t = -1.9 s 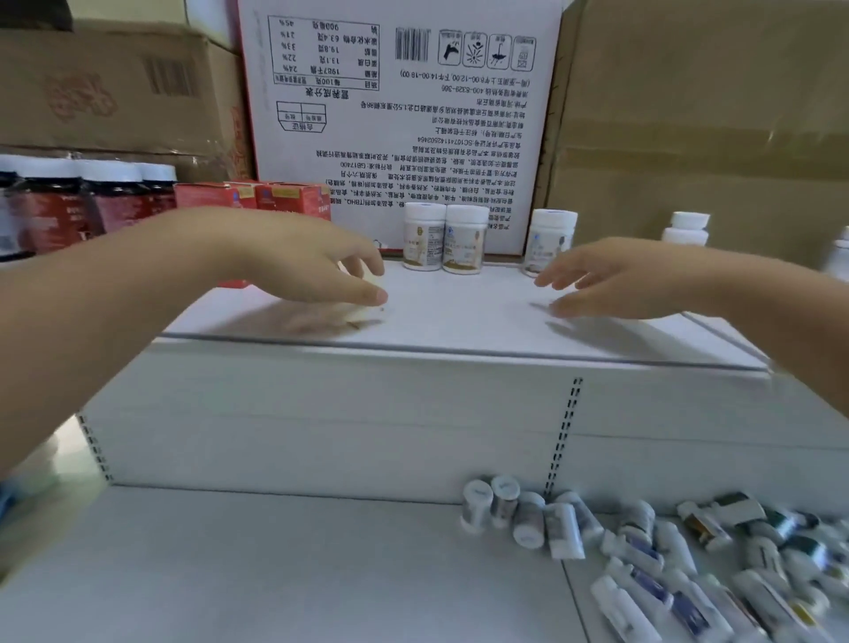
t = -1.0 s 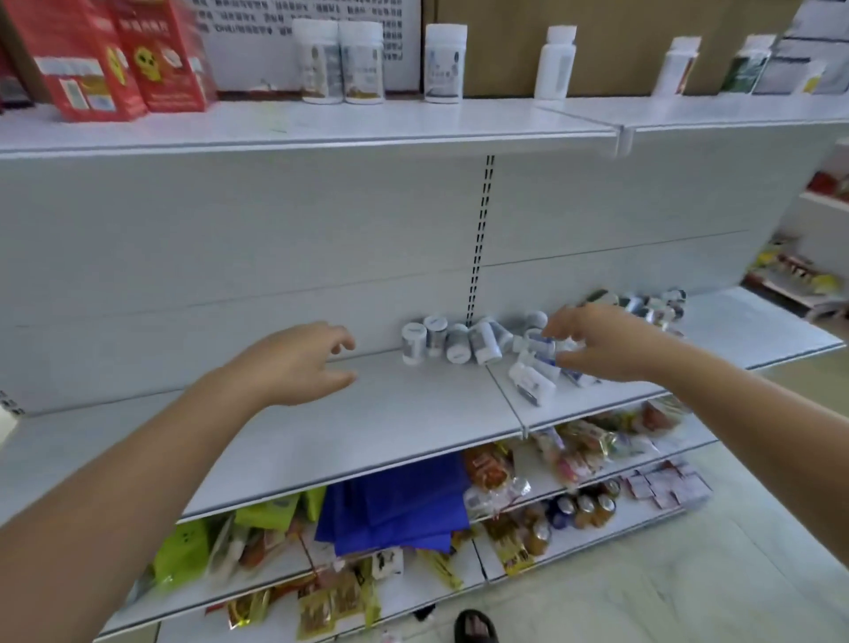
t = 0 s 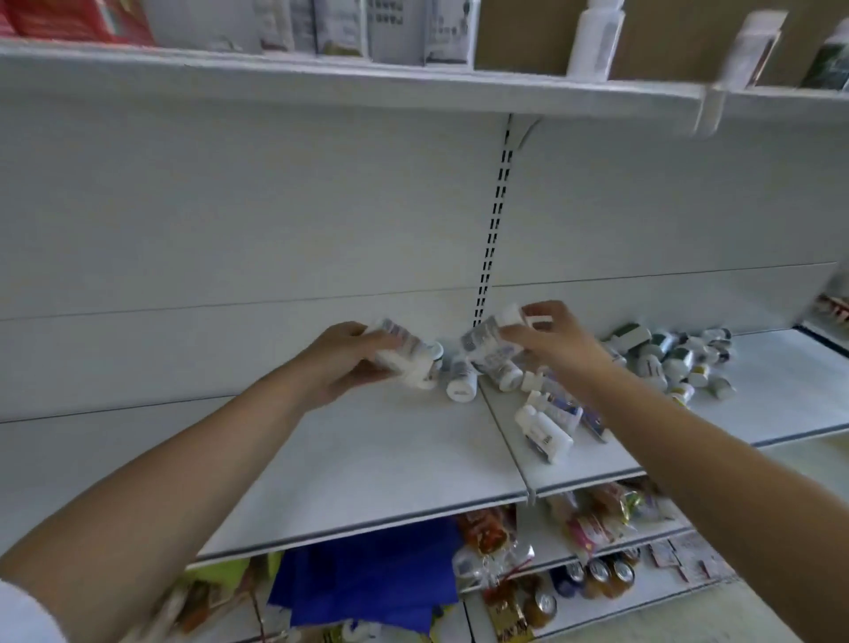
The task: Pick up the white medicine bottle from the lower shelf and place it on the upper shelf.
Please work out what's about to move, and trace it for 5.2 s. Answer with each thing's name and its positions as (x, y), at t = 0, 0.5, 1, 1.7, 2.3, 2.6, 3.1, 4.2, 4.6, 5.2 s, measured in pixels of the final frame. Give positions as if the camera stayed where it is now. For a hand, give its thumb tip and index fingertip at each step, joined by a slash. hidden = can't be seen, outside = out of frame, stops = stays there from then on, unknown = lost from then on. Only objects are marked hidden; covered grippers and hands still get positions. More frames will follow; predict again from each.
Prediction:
white bottle with gold label: (402, 351) (122, 150) outside outside (417, 1) (413, 6) outside outside stops
white bottle with grey label: (494, 335) (512, 167) outside outside (517, 14) (507, 13) (503, 6) stops
left hand: (399, 340)/(399, 345) (42, 84)/(210, 195) unknown
right hand: (496, 330)/(519, 314) outside/(394, 105) outside outside (507, 30)/outside (495, 41)/outside outside (463, 58)/(427, 63) outside/(544, 0) (615, 396)/(595, 376)

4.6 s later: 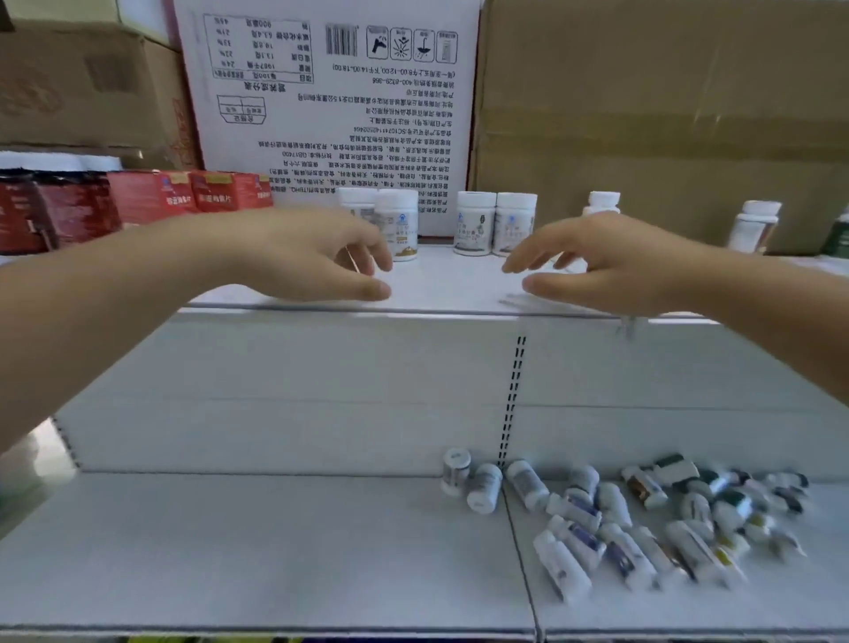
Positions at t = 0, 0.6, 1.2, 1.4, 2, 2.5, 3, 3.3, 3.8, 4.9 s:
white bottle with gold label: (455, 471) (455, 471) (458, 473) (461, 472) (406, 455) (364, 340) (411, 179) (459, 229) (461, 239) (345, 227)
white bottle with grey label: (484, 488) (484, 488) (483, 497) (481, 495) (527, 450) (534, 330) (587, 179) (532, 237) (528, 233) (523, 226)
left hand: (390, 291)/(392, 275) (354, 511)/(365, 481) (453, 484)/(450, 457) (462, 487)/(455, 460) (406, 447)/(413, 467) (356, 351)/(411, 346) (435, 171)/(433, 159) (478, 220)/(469, 186) (462, 236)/(473, 203) (371, 213)/(345, 197)
right hand: (524, 279)/(502, 274) (578, 559)/(569, 534) (484, 486)/(496, 489) (484, 492)/(484, 485) (513, 438)/(488, 447) (520, 325)/(469, 315) (576, 168)/(554, 166) (514, 242)/(530, 194) (519, 243)/(538, 200) (485, 293)/(457, 279)

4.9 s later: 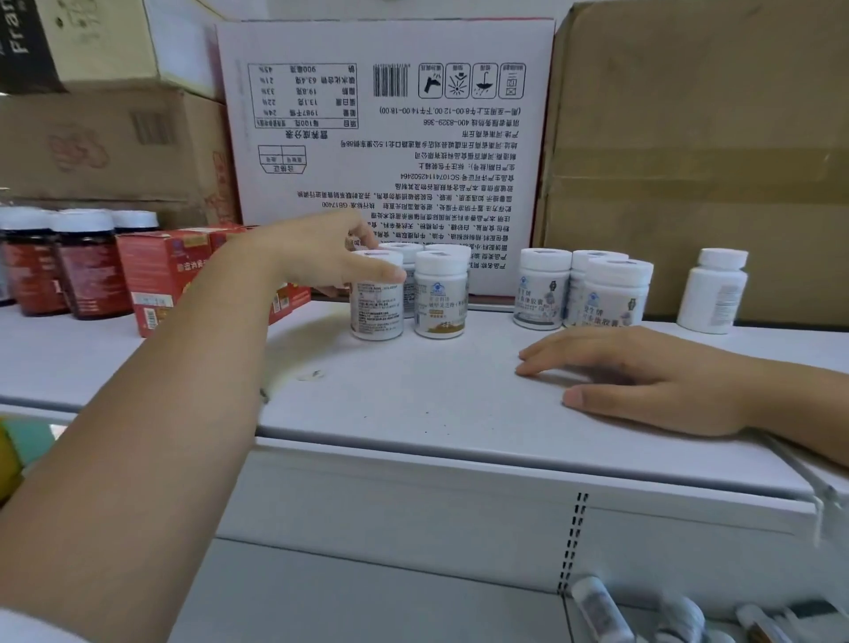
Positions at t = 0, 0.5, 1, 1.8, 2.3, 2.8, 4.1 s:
white bottle with blue label: outside outside outside outside outside outside (556, 554)
left hand: (408, 280)/(379, 256) (374, 279)/(385, 244) (375, 279)/(379, 253) (249, 404)/(316, 318) outside outside (659, 452)/(671, 410)
right hand: (557, 394)/(517, 373) (562, 394)/(518, 374) (564, 393)/(520, 373) (708, 461)/(621, 389) outside outside outside

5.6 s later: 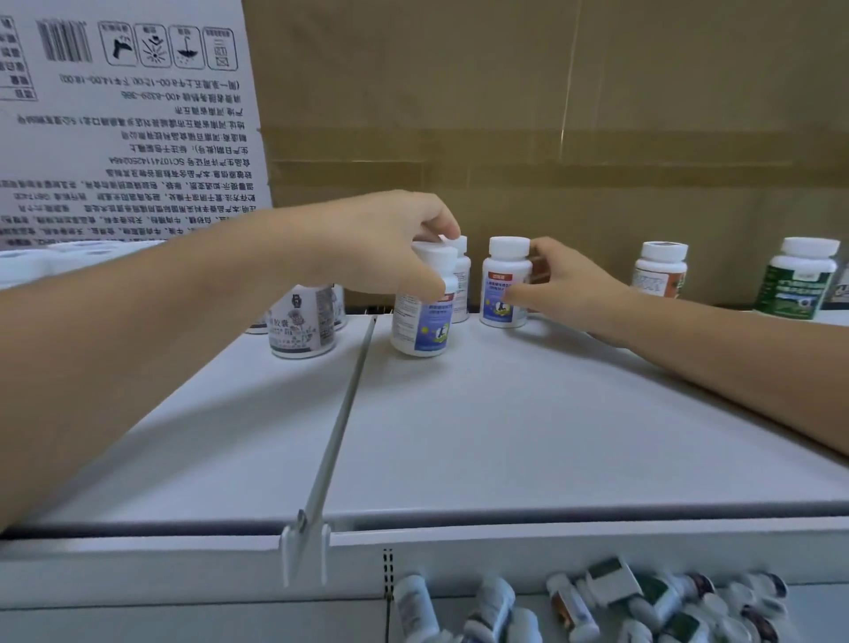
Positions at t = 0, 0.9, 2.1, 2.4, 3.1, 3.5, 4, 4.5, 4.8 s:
white bottle with blue label: (424, 300) (451, 292) (454, 285) stops
white bottle with blue label: (505, 281) (495, 278) (493, 263) stops
white bottle with grey label: (415, 609) (415, 609) (415, 609) (415, 609) (416, 615) (396, 614) outside outside outside
white bottle with blue label: outside outside outside outside outside outside outside outside (298, 247)
left hand: (444, 289)/(462, 236) (445, 292)/(440, 248) outside outside (422, 595)/(394, 600) (409, 604)/(409, 612) outside outside (4, 163)/(10, 220)
right hand: (500, 294)/(506, 257) (499, 296)/(502, 259) outside outside outside/(473, 641) outside/(474, 638) outside outside/(45, 309) (296, 208)/(299, 213)

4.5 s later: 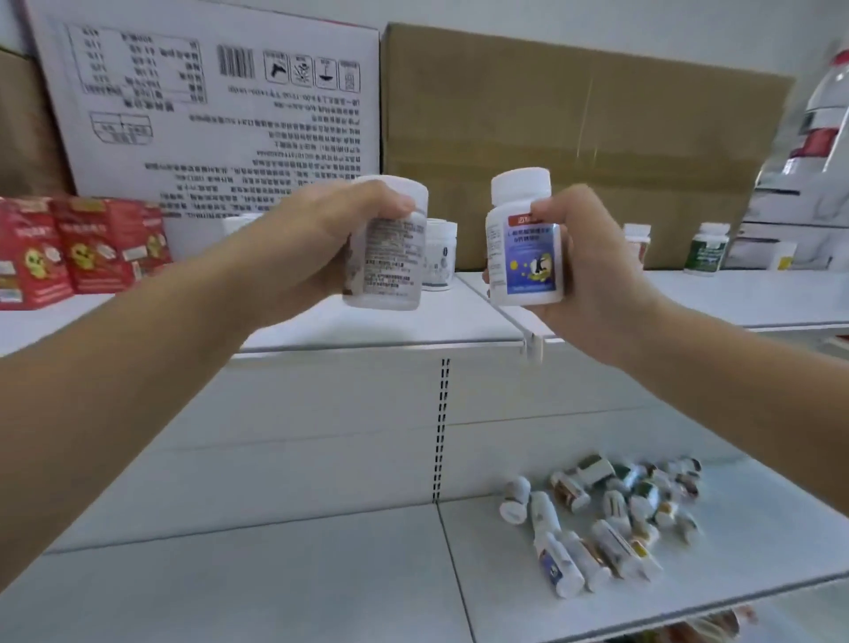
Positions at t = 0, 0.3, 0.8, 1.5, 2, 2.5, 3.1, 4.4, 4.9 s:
white bottle with grey label: (386, 243) (412, 204) (510, 231) (520, 264) (442, 228) (394, 252) (395, 246) stops
white bottle with blue label: (524, 236) (535, 207) (578, 223) (551, 251) stops
white bottle with gold label: (515, 500) (515, 500) (515, 500) (515, 500) (515, 500) (515, 500) (515, 500) (520, 495) (544, 482)
white bottle with blue label: (558, 565) (558, 565) (558, 565) (558, 565) (558, 565) (558, 565) (558, 565) (549, 550) (604, 507)
left hand: (410, 209)/(431, 208) (428, 164)/(448, 189) (545, 195)/(507, 216) (530, 245)/(526, 234) (467, 200)/(437, 200) (399, 234)/(392, 237) (376, 290)/(361, 275) (523, 504)/(499, 492) (541, 480)/(551, 481)
right hand: (531, 216)/(495, 221) (541, 188)/(511, 192) (570, 217)/(564, 206) (553, 255)/(570, 232) (509, 298)/(483, 289) (494, 312)/(459, 304) (525, 307)/(503, 302) (545, 562)/(556, 538) (603, 504)/(588, 498)

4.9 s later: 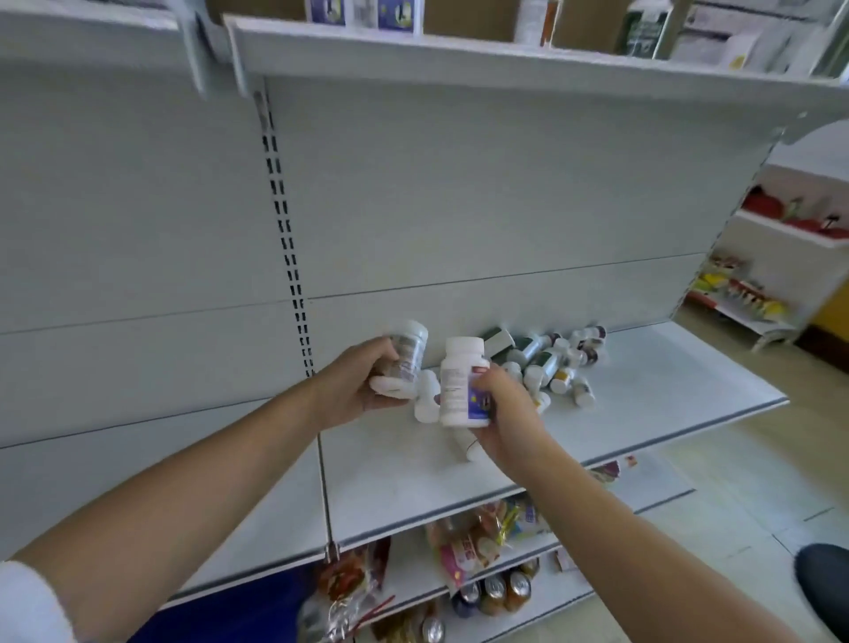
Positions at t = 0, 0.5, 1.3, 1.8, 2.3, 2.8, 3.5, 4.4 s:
white bottle with gold label: (401, 359) hidden outside outside outside outside outside hidden
white bottle with blue label: (466, 382) hidden outside outside outside outside stops

